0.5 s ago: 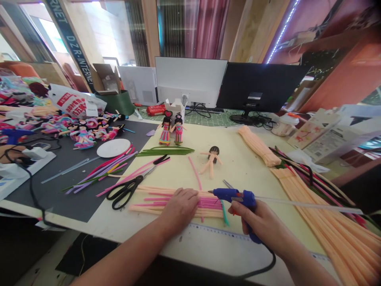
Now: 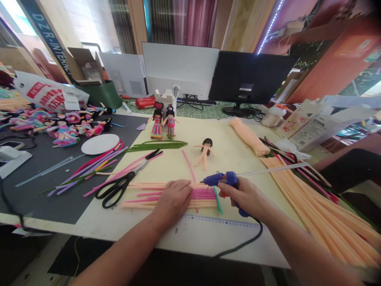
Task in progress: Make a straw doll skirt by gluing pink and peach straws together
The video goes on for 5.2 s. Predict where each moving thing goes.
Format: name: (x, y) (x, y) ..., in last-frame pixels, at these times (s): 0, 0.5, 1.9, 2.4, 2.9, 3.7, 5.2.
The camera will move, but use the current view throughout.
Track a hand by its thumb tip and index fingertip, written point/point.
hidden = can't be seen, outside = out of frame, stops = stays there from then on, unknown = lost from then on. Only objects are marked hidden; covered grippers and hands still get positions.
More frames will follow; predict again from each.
blue hot glue gun: (225, 182) (220, 181) (223, 179) (224, 181) (224, 181) (217, 178) (216, 178)
long translucent glue stick: (272, 170) (260, 165) (265, 162) (266, 166) (267, 165) (253, 159) (251, 160)
right hand: (219, 184)/(222, 193) (215, 182)/(221, 191) (217, 181)/(222, 189) (219, 183)/(222, 189) (218, 182)/(223, 191) (212, 182)/(216, 187) (212, 183)/(215, 186)

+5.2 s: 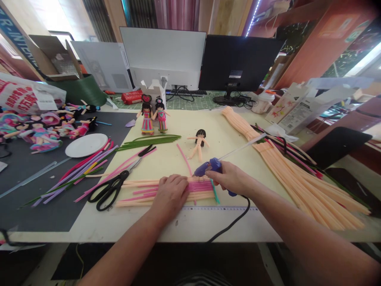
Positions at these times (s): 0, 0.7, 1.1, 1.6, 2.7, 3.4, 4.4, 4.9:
blue hot glue gun: (212, 168) (212, 170) (213, 173) (214, 178) (217, 188) (216, 191) (215, 181) (215, 176)
long translucent glue stick: (244, 146) (244, 148) (245, 150) (247, 154) (253, 163) (253, 166) (247, 157) (248, 155)
right hand: (208, 173)/(211, 176) (208, 176)/(213, 179) (209, 179)/(213, 183) (211, 184)/(214, 186) (214, 194)/(220, 199) (214, 199)/(219, 203) (211, 186)/(215, 190) (211, 182)/(214, 184)

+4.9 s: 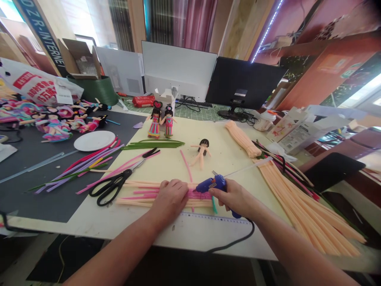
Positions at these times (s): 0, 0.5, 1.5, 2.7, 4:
blue hot glue gun: (215, 184) (216, 187) (218, 200) (217, 182) (219, 196)
long translucent glue stick: (249, 168) (251, 170) (257, 181) (258, 166) (256, 180)
right hand: (211, 190)/(214, 193) (212, 193)/(215, 197) (214, 207)/(219, 213) (211, 185)/(213, 192) (213, 201)/(218, 208)

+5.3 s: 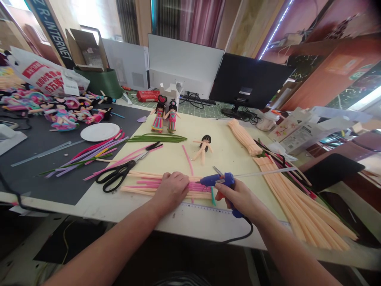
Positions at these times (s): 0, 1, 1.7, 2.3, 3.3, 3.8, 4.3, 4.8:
blue hot glue gun: (223, 183) (217, 183) (216, 183) (217, 185) (217, 185) (224, 195) (225, 202) (225, 205)
long translucent glue stick: (265, 172) (254, 171) (254, 172) (255, 174) (256, 177) (288, 209) (295, 232) (304, 249)
left hand: (188, 186)/(188, 185) (189, 186)/(188, 185) (188, 186)/(188, 184) (188, 187)/(188, 185) (188, 186)/(188, 184) (225, 231)/(226, 218) (238, 235)/(238, 221) (238, 239)/(237, 224)
right hand: (216, 184)/(218, 192) (211, 186)/(215, 192) (210, 186)/(216, 194) (211, 188)/(216, 195) (212, 188)/(211, 186) (221, 193)/(217, 179) (238, 212)/(239, 190) (261, 227)/(263, 220)

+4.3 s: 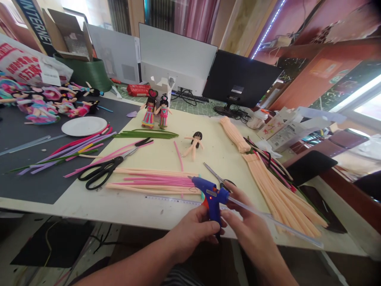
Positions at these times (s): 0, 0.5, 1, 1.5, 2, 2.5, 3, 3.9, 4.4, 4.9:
blue hot glue gun: (213, 196) (213, 199) (215, 201) (216, 201) (215, 201) (215, 201) (214, 199) (205, 191) stops
long translucent glue stick: (274, 222) (281, 237) (286, 236) (290, 238) (289, 239) (287, 237) (278, 223) (254, 196) (254, 197) (255, 200)
left hand: (223, 227)/(224, 213) (223, 231)/(223, 217) (224, 233)/(225, 218) (224, 235)/(227, 220) (224, 235)/(227, 221) (224, 234)/(226, 219) (226, 232)/(227, 221) (218, 217)/(219, 212) stops
right hand: (224, 205)/(227, 185) (244, 218)/(246, 212) (249, 217)/(251, 213) (250, 218)/(253, 215) (249, 219)/(251, 215) (246, 218)/(249, 213) (235, 204)/(237, 203) (220, 186)/(223, 189) (220, 186)/(222, 190) (220, 190)/(223, 193)

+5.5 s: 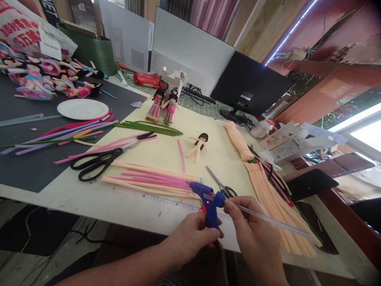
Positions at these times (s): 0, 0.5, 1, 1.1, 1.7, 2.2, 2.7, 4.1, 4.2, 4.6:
long translucent glue stick: (268, 219) (269, 216) (269, 217) (269, 218) (270, 220) (272, 222) (273, 220) (275, 231) (275, 231) (272, 229)
left hand: (222, 233)/(221, 224) (221, 237)/(221, 224) (222, 237)/(221, 225) (223, 238)/(222, 225) (222, 241)/(221, 228) stops
right hand: (227, 201)/(228, 205) (231, 201)/(230, 206) (228, 201)/(229, 202) (228, 201)/(230, 202) (229, 204)/(230, 207) (230, 207)/(230, 208) (232, 205)/(232, 209) (232, 209)/(231, 212) (232, 208)/(231, 212) (229, 206)/(229, 212)

